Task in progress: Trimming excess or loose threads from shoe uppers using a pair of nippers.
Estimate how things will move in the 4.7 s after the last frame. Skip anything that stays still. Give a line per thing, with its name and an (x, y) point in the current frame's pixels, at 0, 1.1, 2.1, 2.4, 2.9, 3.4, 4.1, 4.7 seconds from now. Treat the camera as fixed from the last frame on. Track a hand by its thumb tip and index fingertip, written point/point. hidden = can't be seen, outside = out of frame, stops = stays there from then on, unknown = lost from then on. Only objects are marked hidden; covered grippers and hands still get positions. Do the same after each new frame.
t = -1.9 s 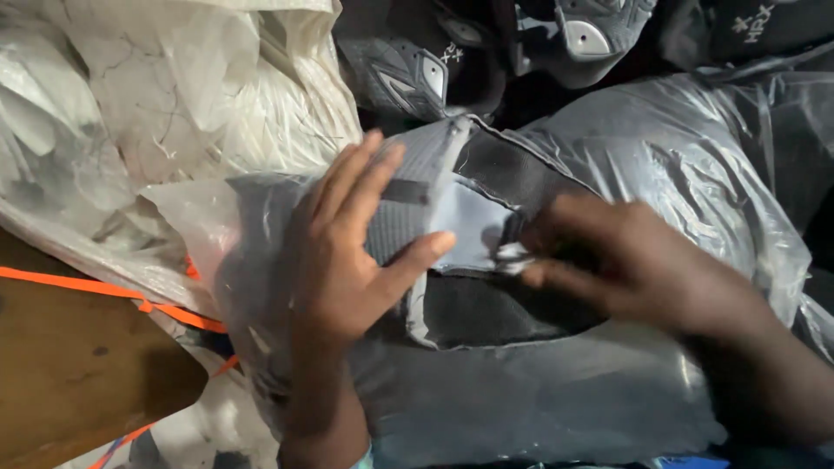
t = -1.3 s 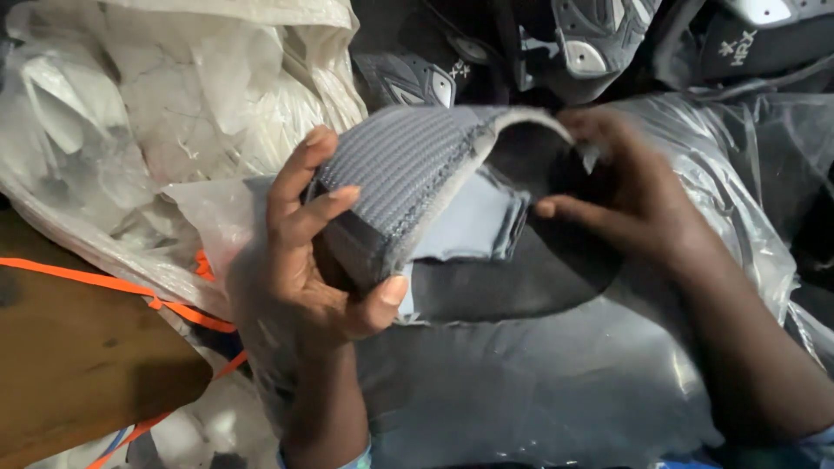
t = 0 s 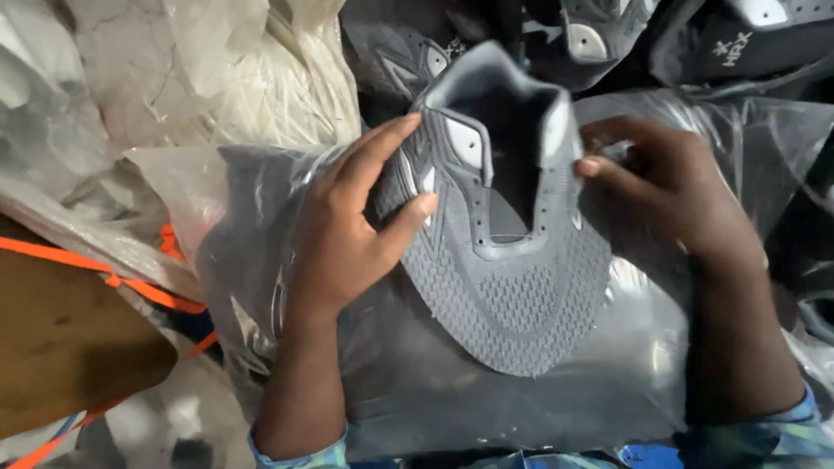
gray knit shoe upper: (502, 221) (490, 211) (495, 202) (495, 203) (492, 200) (499, 206) stops
metal thread nippers: (597, 151) (558, 237) (549, 238) (553, 237) (532, 240) (573, 219) (578, 225) (563, 219)
left hand: (439, 201)/(414, 111) (502, 249)/(500, 205) (512, 224)/(503, 226) (508, 221)/(500, 222) (511, 225)/(503, 222) (510, 227)/(502, 223) (508, 227)/(496, 229) (506, 230)/(498, 234)
right hand: (586, 169)/(586, 133) (555, 265)/(553, 215) (549, 267)/(556, 228) (549, 264)/(556, 234) (541, 267)/(546, 234) (570, 249)/(569, 208) (571, 252)/(570, 211) (561, 243)/(543, 196)

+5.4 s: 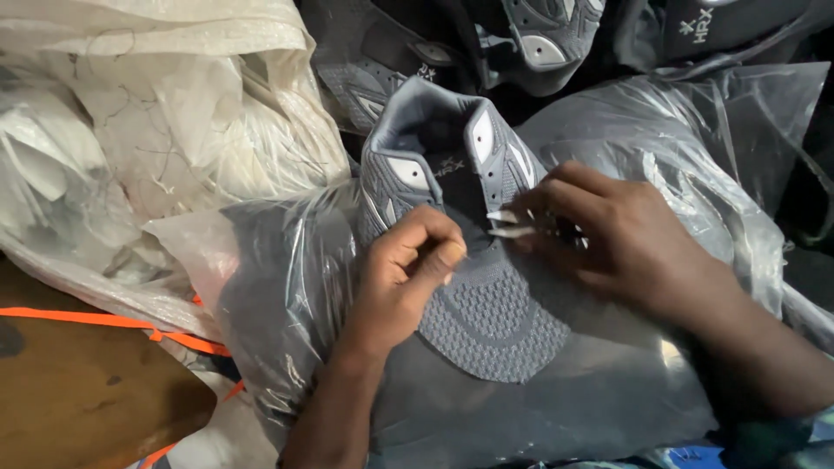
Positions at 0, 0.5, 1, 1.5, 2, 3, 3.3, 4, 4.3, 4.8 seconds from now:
gray knit shoe upper: (469, 232) (467, 216) (458, 230) (434, 171) (451, 71) (534, 61) (509, 66) (434, 103) (487, 95) (583, 29)
metal thread nippers: (528, 225) (510, 236) (516, 229) (609, 121) (661, 70) (680, 98) (671, 103) (612, 177) (615, 149) (760, 51)
left hand: (467, 256)/(461, 257) (479, 252)/(469, 252) (258, 181)/(188, 177) (376, 177)/(323, 103) (385, 94)/outside (395, 101)/(389, 79) (398, 85)/(373, 47) (357, 67)/(366, 47) (352, 54)/(371, 32) (387, 91)/(433, 48)
right hand: (526, 249)/(524, 215) (521, 257)/(518, 229) (518, 253)/(514, 212) (556, 156)/(552, 103) (622, 95)/(587, 63) (647, 102)/(659, 132) (643, 123)/(639, 135) (599, 216)/(546, 182) (622, 164)/(620, 132) (777, 35)/(748, 41)

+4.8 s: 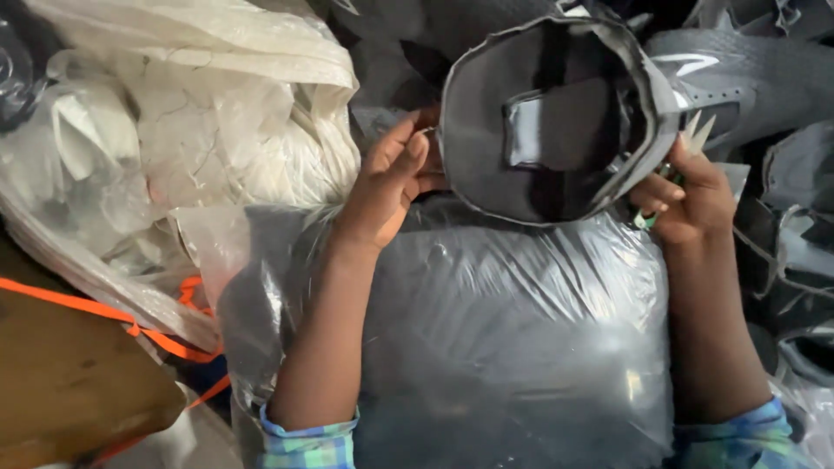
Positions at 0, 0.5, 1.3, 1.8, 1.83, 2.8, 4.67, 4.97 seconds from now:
gray knit shoe upper: (554, 120) (524, 169) (509, 152) (526, 202) (520, 201) (531, 174) hidden hidden
metal thread nippers: (680, 154) (669, 157) (596, 215) (574, 218) (575, 218) (594, 228) hidden (583, 58)
gray knit shoe upper: (513, 38) (513, 38) (513, 38) (513, 38) (513, 38) (513, 38) (513, 38) (506, 87)
left hand: (409, 141)/(443, 118) (392, 155)/(458, 166) (416, 183)/(459, 201) (518, 276)/(532, 230) (505, 270)/(522, 226) (484, 228)/(535, 178) (399, 144)/(398, 113) (411, 143)/(400, 113)
right hand: (691, 144)/(671, 146) (658, 151)/(630, 107) (568, 220)/(574, 193) (555, 232)/(548, 212) (558, 232)/(549, 212) (593, 243)/(594, 246) (716, 161)/(720, 118) (542, 98)/(553, 61)

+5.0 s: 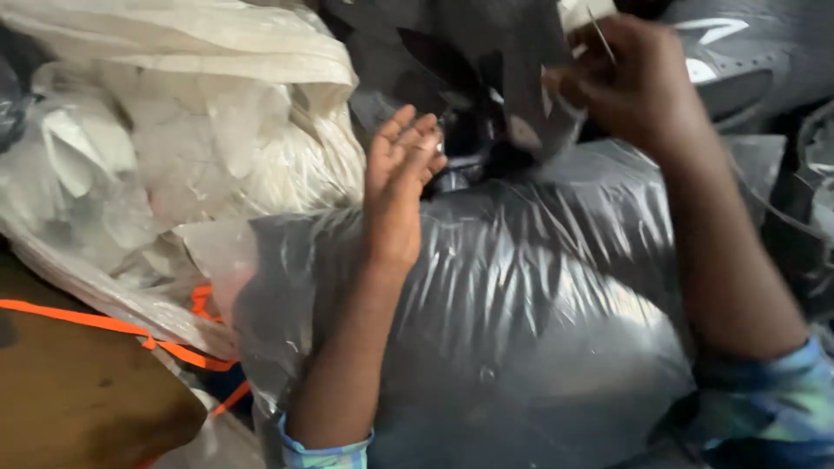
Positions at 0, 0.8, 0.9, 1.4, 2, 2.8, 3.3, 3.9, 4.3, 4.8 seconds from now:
metal thread nippers: (603, 46) (582, 119) (565, 113) (533, 70) hidden hidden hidden (557, 269) (558, 270) (520, 275)
gray knit shoe upper: (521, 78) (422, 189) (416, 191) (425, 187) (427, 194) (523, 209) (523, 243) (509, 244) stops
gray knit shoe upper: hidden (499, 11) (498, 14) (476, 25) (499, 27) (493, 106) stops
left hand: (423, 140)/(411, 109) (418, 226)/(359, 171) (410, 231)/(362, 178) (412, 237)/(376, 180) (406, 239)/(376, 179) (372, 232)/(368, 149) (503, 257)/(509, 201) (515, 281)/(495, 260) (489, 280)/(487, 254) (488, 259)/(474, 255)
right hand: (560, 89)/(571, 49) (566, 126)/(571, 63) (543, 118)/(544, 58) (507, 75)/(499, 31) (491, 86)/(467, 49) (609, 263)/(624, 231) (642, 331)/(646, 254) (560, 292)/(547, 257) (566, 291)/(552, 258) (531, 294)/(520, 261)

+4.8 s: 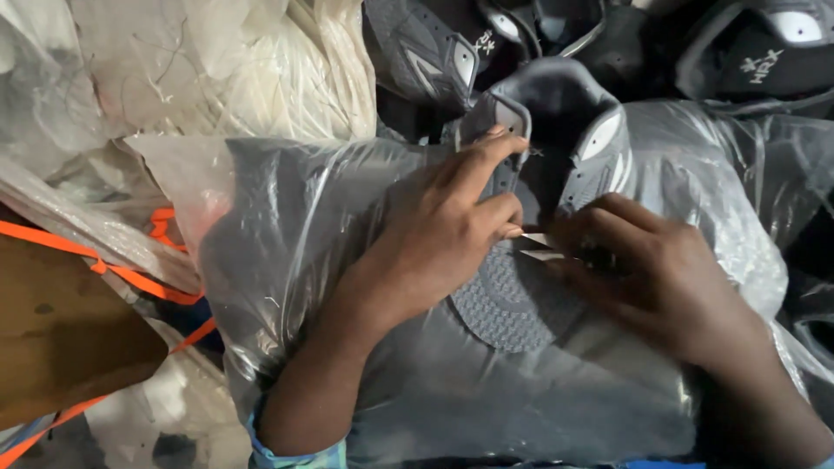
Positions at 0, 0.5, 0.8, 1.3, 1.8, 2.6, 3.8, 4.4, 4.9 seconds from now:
metal thread nippers: (550, 249) (541, 245) (539, 245) (543, 242) (665, 175) (734, 166) (659, 189) (564, 203) (522, 209)
gray knit shoe upper: (534, 208) (539, 206) (537, 204) (538, 210) (530, 200) (546, 164) (501, 205) (486, 190) (479, 182)
left hand: (514, 224)/(498, 217) (527, 234)/(511, 218) (530, 237)/(512, 223) (482, 173)/(471, 180) (504, 198)/(459, 86) (518, 177)/(456, 69) (505, 277)/(527, 216) (481, 187)/(478, 182) (491, 178)/(488, 175)
right hand: (560, 274)/(554, 232) (537, 268)/(553, 235) (549, 274)/(563, 236) (545, 261)/(557, 236) (657, 178)/(656, 171) (708, 165)/(691, 122) (619, 215)/(607, 182) (564, 233)/(555, 181) (521, 226)/(528, 196)

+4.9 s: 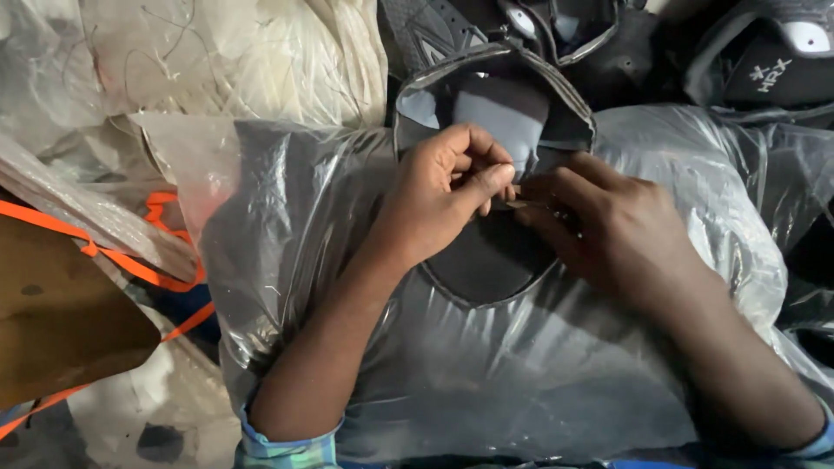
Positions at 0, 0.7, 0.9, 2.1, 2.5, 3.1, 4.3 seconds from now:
metal thread nippers: (537, 205) (525, 207) (521, 207) (648, 147) (658, 136) (655, 129) (611, 179)
gray knit shoe upper: (495, 176) (501, 178) (501, 178) (497, 121) (502, 102) (476, 98) (470, 128)
left hand: (509, 172)/(506, 168) (434, 126)/(424, 110) (403, 105)/(341, 41) (377, 178)/(440, 114) (376, 161)/(465, 114) (355, 126)/(445, 110) (529, 189)/(519, 181)
right hand: (536, 221)/(543, 192) (538, 224)/(550, 204) (536, 224)/(550, 205) (590, 164)/(598, 153) (611, 158)/(614, 127) (610, 137)/(603, 130) (585, 198)/(594, 129)

